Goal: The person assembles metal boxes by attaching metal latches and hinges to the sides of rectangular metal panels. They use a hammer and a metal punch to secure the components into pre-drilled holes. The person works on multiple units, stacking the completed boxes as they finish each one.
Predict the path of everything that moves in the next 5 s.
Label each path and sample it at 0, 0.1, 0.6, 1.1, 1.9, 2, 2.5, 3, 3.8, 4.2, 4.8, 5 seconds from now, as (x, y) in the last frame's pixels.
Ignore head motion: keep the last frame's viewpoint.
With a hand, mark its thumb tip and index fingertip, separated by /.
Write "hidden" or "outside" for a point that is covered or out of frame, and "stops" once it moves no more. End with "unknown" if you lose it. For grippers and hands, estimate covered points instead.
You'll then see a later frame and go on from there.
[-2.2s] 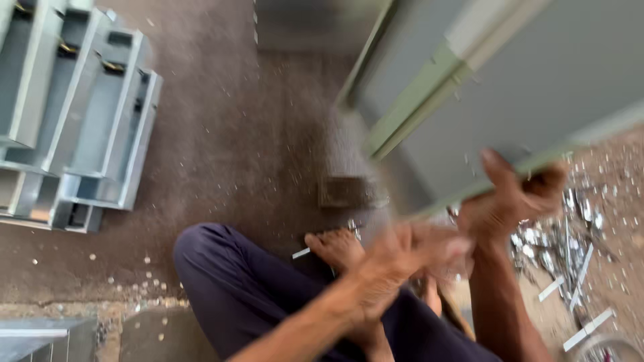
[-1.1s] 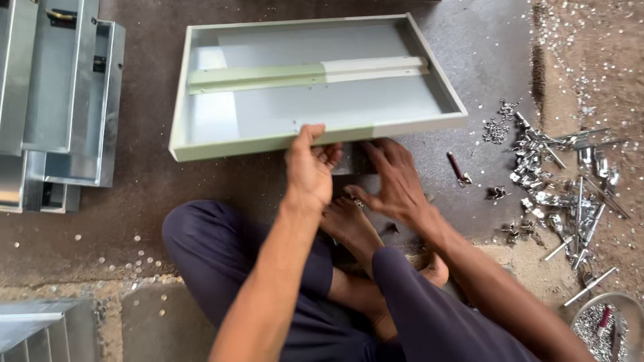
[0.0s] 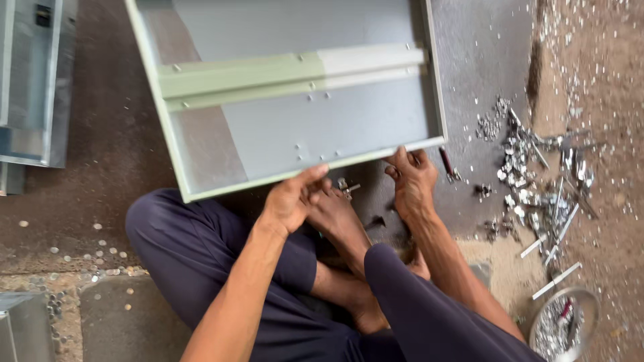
green and white metal panel: (297, 75) (293, 61) (277, 71) (275, 67) (304, 66) (307, 61) (333, 55) (342, 61) (351, 57) (400, 50) stops
wooden-handled hammer: (452, 347) (452, 347) (413, 226) (346, 166) (441, 93) (446, 88) (415, 149) (458, 147) (422, 174) (464, 210) stops
small metal latch bracket: (455, 178) (455, 178) (455, 178) (455, 178) (455, 178) (455, 178) (455, 178) (455, 178) (455, 178) (455, 178) (419, 168) (401, 167)
left hand: (320, 169)/(318, 167) (318, 164)/(313, 163) (313, 159)/(299, 143) (313, 157)/(298, 139) (284, 140)/(294, 136) (304, 132)/(304, 133) (327, 145)/(317, 135) (326, 147)/(314, 135) (328, 150)/(313, 136) (443, 192)/(443, 183) (412, 166)/(420, 163) (405, 163)/(412, 161)
right hand: (399, 147)/(399, 144) (403, 164)/(406, 160) (433, 262)/(438, 252) (394, 204)/(393, 213) (409, 147)/(419, 156) (393, 135)/(417, 111) (413, 194)/(408, 197) (415, 201)/(409, 201) (421, 212)/(420, 215) (461, 208)/(466, 201) (477, 134)/(483, 126) (484, 127)/(487, 126)

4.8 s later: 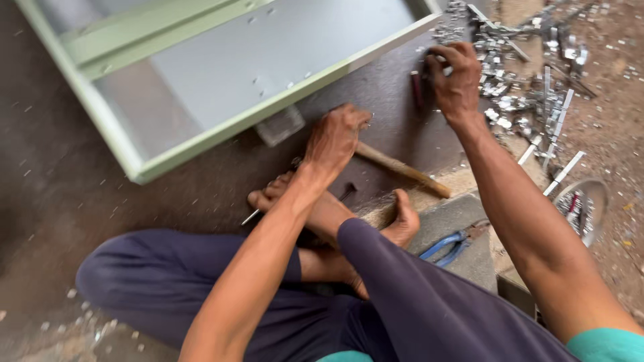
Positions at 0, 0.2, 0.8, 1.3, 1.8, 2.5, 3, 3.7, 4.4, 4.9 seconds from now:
small metal latch bracket: (366, 120) (348, 124) (290, 164) hidden hidden (354, 140) (358, 141) (344, 148) (350, 145) (356, 140)
left hand: (358, 119)/(366, 113) (349, 118)/(358, 114) (277, 166)/(276, 155) (334, 137)/(345, 116) (347, 135)/(353, 129) (364, 152)/(357, 137) (360, 159)/(359, 152) (345, 158)/(345, 150) (349, 153)/(349, 145) (348, 146)/(352, 137)
right hand: (431, 59)/(435, 49) (437, 50)/(440, 46) (417, 92)/(418, 89) (371, 124)/(372, 113) (380, 154)/(380, 145) (376, 154)/(373, 145) (377, 155)/(375, 147) (443, 72)/(445, 70) (462, 35)/(462, 37) (363, 147)/(364, 137)

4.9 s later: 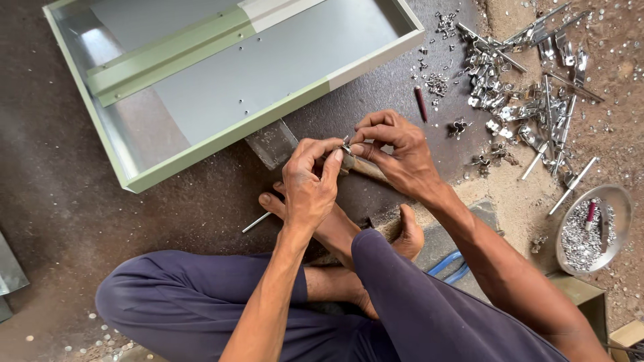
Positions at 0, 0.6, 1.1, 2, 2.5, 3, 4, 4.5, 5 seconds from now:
green and white metal panel: (233, 35) (234, 20) outside (224, 82) (229, 55) (226, 54) (230, 63) (230, 64) (227, 58)
wooden-handled hammer: (370, 171) (370, 171) (370, 171) (370, 171) (370, 171) (370, 171) (370, 171) (343, 167) (401, 132)
small metal latch bracket: (347, 148) (315, 142) outside hidden hidden hidden hidden hidden hidden
left hand: (336, 153)/(339, 144) (249, 120)/(249, 84) outside (233, 145)/(228, 128) (234, 152)/(237, 146) (234, 153)/(234, 154) (257, 172)/(248, 156) (256, 178)/(248, 165) (252, 173)/(239, 160)
right hand: (351, 153)/(351, 144) (329, 142)/(322, 124) (175, 9)/outside (278, 121)/(267, 126) (286, 129)/(291, 129) (288, 133)/(289, 132) (357, 161)/(369, 132) (380, 211)/(378, 203) (347, 181)/(352, 182)

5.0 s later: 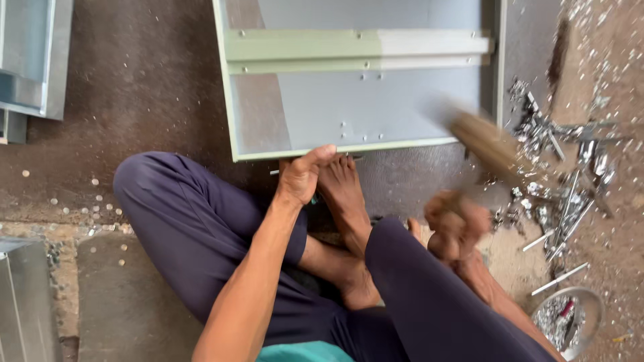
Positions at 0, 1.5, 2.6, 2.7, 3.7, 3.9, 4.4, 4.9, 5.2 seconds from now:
green and white metal panel: (362, 50) (392, 39) (391, 38) (397, 32) (396, 48) (401, 38) (314, 56) (394, 81) (421, 43)
wooden-handled hammer: (478, 166) hidden (415, 175) (433, 166) (454, 199) (451, 190) (470, 200) stops
small metal latch bracket: hidden hidden hidden hidden hidden hidden outside (298, 31) outside
sliding bolt rod with hasp: (276, 172) (276, 172) (276, 172) (276, 172) (276, 172) (276, 172) (318, 168) (352, 164) (371, 162)
left hand: (331, 152)/(324, 137) (344, 102)/(341, 107) (319, 96)/(295, 88) (317, 94)/(291, 91) (312, 98)/(275, 81) (366, 124)/(347, 99) outside (347, 166)/(348, 142) (406, 169)/(407, 164)
right hand: (410, 192)/(408, 196) (382, 135)/(398, 108) (433, 219)/(425, 227) (431, 204)/(423, 208) (457, 227)/(460, 234) (458, 225)/(470, 222) (442, 196)/(391, 185) (542, 122)/(517, 133) (605, 54)/(580, 65)

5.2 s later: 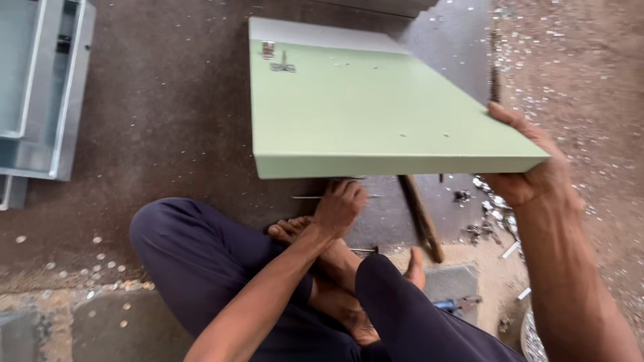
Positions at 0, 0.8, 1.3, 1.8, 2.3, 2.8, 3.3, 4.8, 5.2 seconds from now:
green and white metal panel: (367, 96) (326, 132) (326, 132) (326, 132) (326, 132) (326, 132) (326, 132) (326, 132) (336, 124)
small metal latch bracket: (268, 49) (265, 129) (265, 129) (265, 129) (265, 129) hidden hidden hidden (285, 115)
sliding bolt rod with hasp: (334, 196) (329, 160) (341, 153) (314, 142) (313, 143) (314, 134) (316, 137) (328, 137) (320, 121)
left hand: (367, 199)/(367, 195) (361, 164)/(365, 149) (366, 154)/(371, 150) (350, 141)/(348, 141) (345, 142)/(344, 145) (319, 135)/(316, 133) (319, 137)/(315, 133) (326, 140)/(325, 134) (305, 156)/(292, 121)
right hand: (507, 100)/(491, 107) (447, 139)/(450, 135) (435, 133)/(436, 129) (437, 141)/(438, 140) (426, 123)/(430, 122) (329, 117)/(329, 116) (324, 123)/(325, 117) (334, 140)/(344, 121) (345, 125)/(338, 111)

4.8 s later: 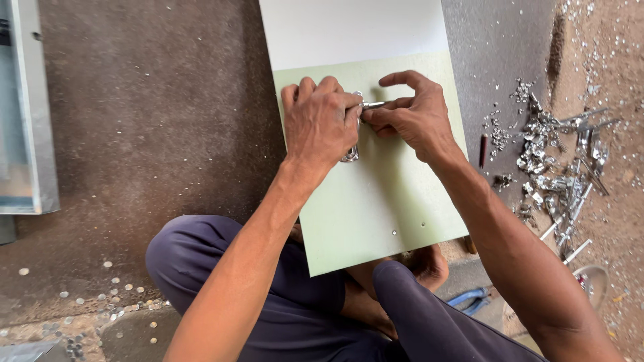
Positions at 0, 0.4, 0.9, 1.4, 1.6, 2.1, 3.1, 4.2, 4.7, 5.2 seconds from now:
green and white metal panel: (364, 109) (380, 103) outside (383, 109) (376, 117) (365, 82) (294, 47) (318, 50) (310, 65) (354, 42)
wooden-handled hammer: (471, 232) (471, 232) (471, 232) (471, 232) (471, 232) (471, 232) (455, 170) (400, 132) (492, 102) (511, 78)
sliding bolt rod with hasp: (360, 106) (355, 88) (378, 152) (399, 210) (397, 212) (389, 184) (343, 170) (346, 167) (345, 181) (376, 165)
left hand: (358, 111)/(358, 102) (337, 155)/(319, 93) (614, 357)/outside (362, 268)/(406, 254) (327, 222)/(338, 207) (306, 127)/(336, 114) (292, 113)/(307, 102) (297, 97)/(313, 89) (309, 118)/(323, 113) (333, 121)/(346, 118)
right hand: (369, 113)/(383, 84) (388, 98)/(381, 75) (402, 175)/(406, 157) (437, 163)/(406, 146) (428, 162)/(399, 156) (403, 186)/(402, 157) (451, 196)/(464, 188) (418, 174)/(419, 182) (443, 162)/(454, 156) (448, 144)/(471, 143)

